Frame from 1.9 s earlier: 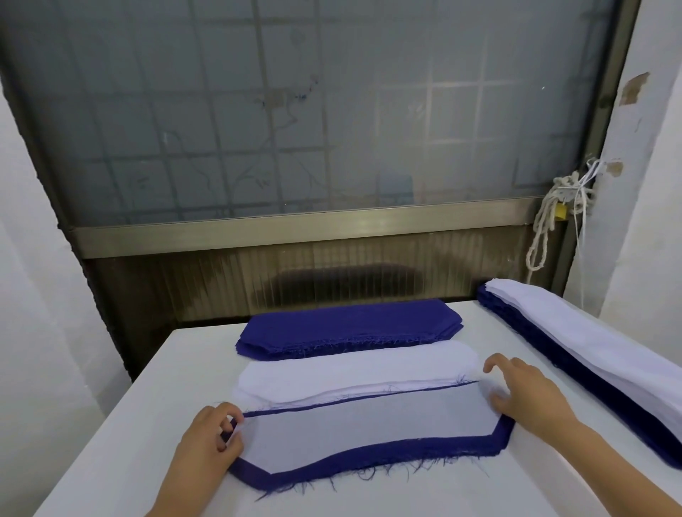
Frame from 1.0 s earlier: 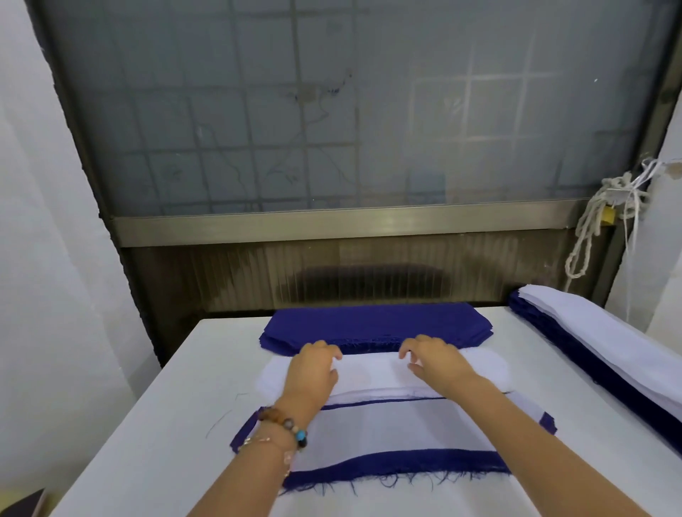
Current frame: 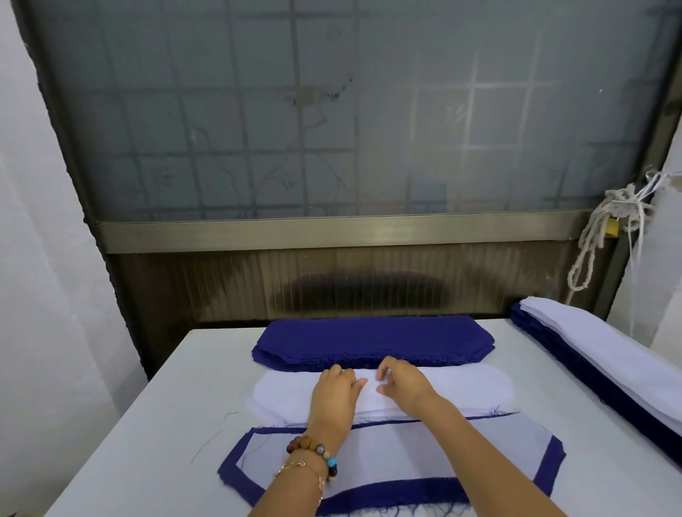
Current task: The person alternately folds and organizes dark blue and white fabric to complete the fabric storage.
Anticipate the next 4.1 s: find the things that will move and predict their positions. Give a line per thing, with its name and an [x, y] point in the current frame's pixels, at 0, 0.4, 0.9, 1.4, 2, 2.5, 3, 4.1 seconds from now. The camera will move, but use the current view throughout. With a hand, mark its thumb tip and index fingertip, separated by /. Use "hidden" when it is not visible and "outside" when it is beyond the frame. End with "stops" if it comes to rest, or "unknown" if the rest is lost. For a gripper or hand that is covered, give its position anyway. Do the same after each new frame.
white fabric piece: [379, 393] [378, 393] [378, 392] [379, 391] [375, 393] [377, 392] [385, 390] [388, 422]
left hand: [361, 372]/[354, 379] [366, 380]/[358, 372] [368, 380]/[367, 369] [331, 373]/[331, 362] [304, 379]/[310, 382] [302, 374]/[309, 375] [300, 377]/[292, 373] [259, 432]/[255, 448]
right hand: [377, 383]/[380, 375] [378, 383]/[378, 380] [376, 385]/[377, 377] [425, 379]/[419, 359] [374, 385]/[363, 363] [448, 379]/[447, 360] [494, 380]/[507, 370] [531, 413]/[540, 417]

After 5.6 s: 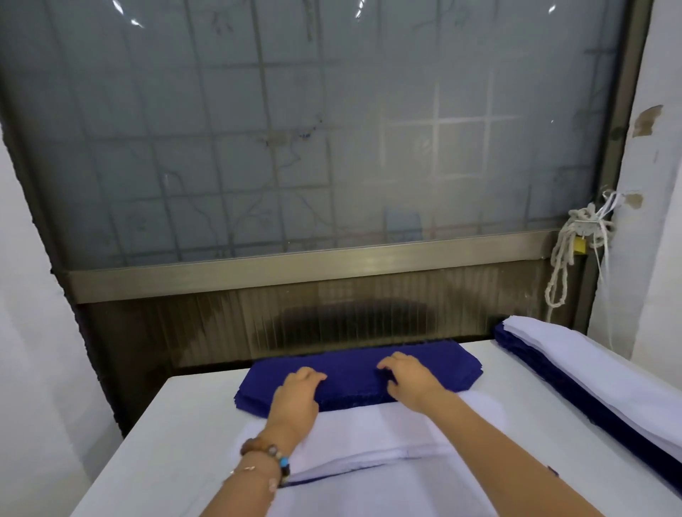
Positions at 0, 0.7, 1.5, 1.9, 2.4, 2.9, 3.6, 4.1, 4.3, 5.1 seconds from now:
dark blue fabric piece: [358, 373] [358, 377] [361, 376] [357, 374] [361, 374] [360, 386] [381, 494] [381, 502] [386, 500] [390, 494]
left hand: [307, 391]/[322, 364] [327, 363]/[330, 358] [334, 362]/[331, 347] [300, 368]/[288, 353] [267, 370]/[257, 378] [251, 392]/[251, 402] outside/[242, 493] outside/[246, 496] outside/[243, 512] outside
right hand: [391, 378]/[379, 362] [369, 363]/[359, 349] [366, 362]/[354, 346] [396, 358]/[395, 345] [451, 352]/[460, 356] [491, 371]/[491, 372] [522, 453]/[531, 459] [528, 461]/[525, 440] [531, 457]/[525, 439] [532, 468]/[515, 457]

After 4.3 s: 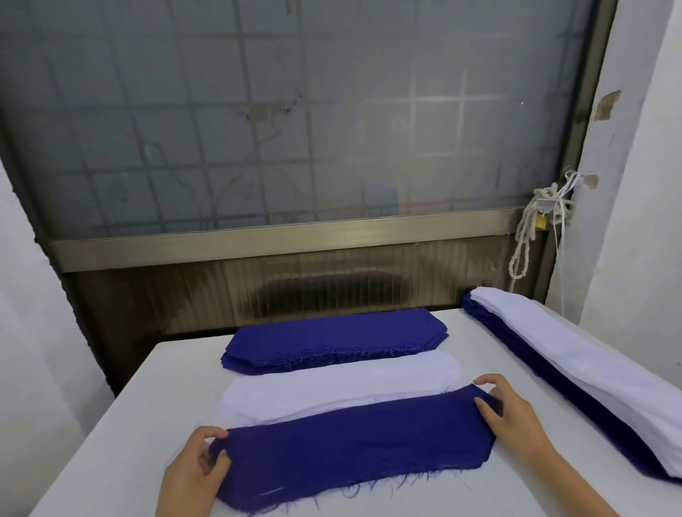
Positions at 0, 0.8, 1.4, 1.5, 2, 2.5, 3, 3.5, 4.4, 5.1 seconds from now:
left hand: [222, 466]/[229, 448] [223, 467]/[230, 455] [285, 351]/[288, 332] [301, 343]/[306, 327] [311, 330]/[312, 322] [311, 333]/[316, 317] [317, 327]/[320, 316] [334, 321]/[333, 308] [301, 322]/[300, 318] [256, 335]/[252, 333]
right hand: [480, 402]/[476, 388] [480, 411]/[466, 402] [371, 336]/[360, 324] [355, 337]/[346, 327] [349, 334]/[339, 317] [347, 330]/[339, 316] [348, 330]/[339, 316] [342, 335]/[335, 317] [345, 324]/[347, 321] [416, 321]/[419, 313]

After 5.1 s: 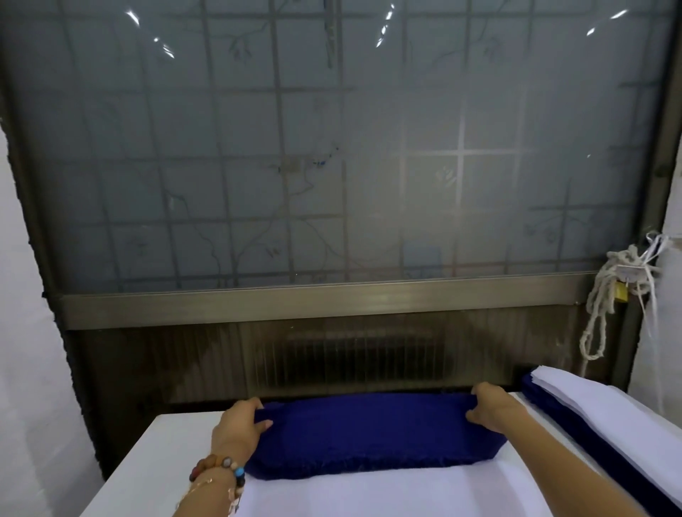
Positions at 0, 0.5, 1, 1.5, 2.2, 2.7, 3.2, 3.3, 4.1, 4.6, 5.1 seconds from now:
dark blue fabric piece: [369, 430] [375, 430] [388, 502] outside outside stops
left hand: [270, 418]/[265, 416] [247, 411]/[250, 416] [218, 483]/[220, 495] outside outside [378, 492]/[376, 485] [374, 498]/[373, 474] [373, 499]/[371, 482] [381, 501]/[375, 494] [375, 490]/[371, 477] [327, 494]/[312, 480]
right hand: [467, 412]/[470, 399] [496, 397]/[501, 393] [542, 461]/[547, 470] outside outside [390, 490]/[380, 491] [386, 489]/[379, 466] [385, 490]/[380, 469] [389, 500]/[380, 470] [391, 498]/[381, 460] [455, 489]/[447, 459]

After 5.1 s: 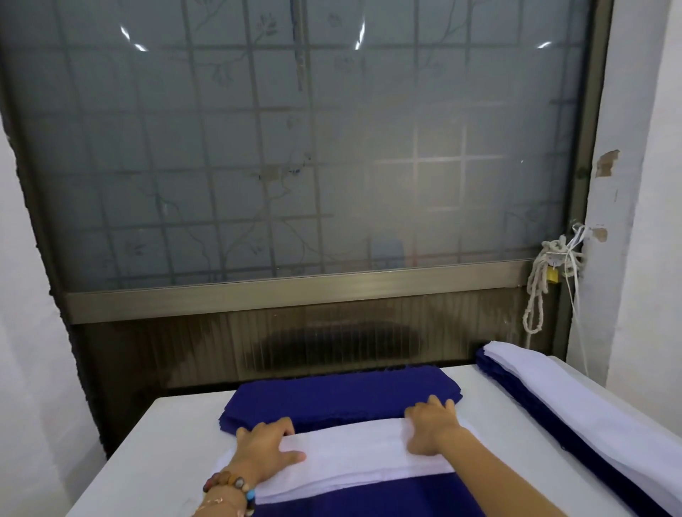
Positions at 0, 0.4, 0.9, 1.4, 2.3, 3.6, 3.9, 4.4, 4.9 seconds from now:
white fabric piece: [351, 450] [348, 451] [350, 441] [356, 507] [360, 515] stops
left hand: [306, 447]/[294, 437] [254, 460]/[241, 447] [226, 438]/[215, 437] outside [300, 467]/[304, 454] [338, 436]/[347, 418] [353, 438]/[349, 425] [331, 444]/[332, 431] [298, 442]/[279, 448]
right hand: [412, 438]/[408, 417] [458, 429]/[463, 429] [479, 418]/[481, 421] [500, 488]/[511, 497] [406, 453]/[398, 449] [346, 442]/[348, 417] [352, 440]/[351, 428] [357, 442]/[337, 421] [401, 434]/[400, 427]

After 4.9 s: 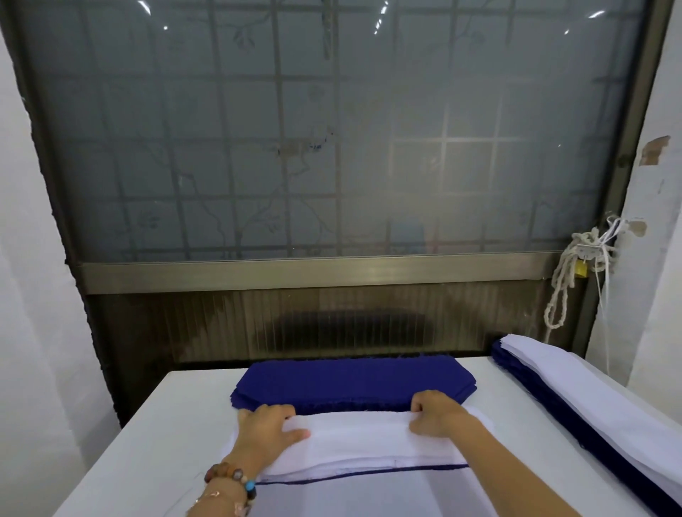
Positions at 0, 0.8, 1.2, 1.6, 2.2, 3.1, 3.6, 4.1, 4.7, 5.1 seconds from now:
white fabric piece: [358, 439] [362, 426] [369, 460] [369, 501] [373, 500] hidden hidden hidden hidden hidden
left hand: [310, 423]/[291, 428] [247, 423]/[239, 429] [236, 455]/[222, 476] [234, 494]/[227, 486] [260, 444]/[265, 427] [339, 365]/[334, 355] [338, 359]/[335, 358] [339, 359]/[336, 363] [340, 361]/[334, 355] [338, 374]/[344, 357]
right hand: [415, 422]/[413, 415] [481, 401]/[498, 411] [504, 438]/[514, 436] [507, 477]/[510, 466] [456, 421]/[448, 403] [372, 368]/[367, 357] [368, 365]/[371, 359] [366, 364]/[371, 366] [370, 358]/[369, 360] [372, 357]/[369, 352]

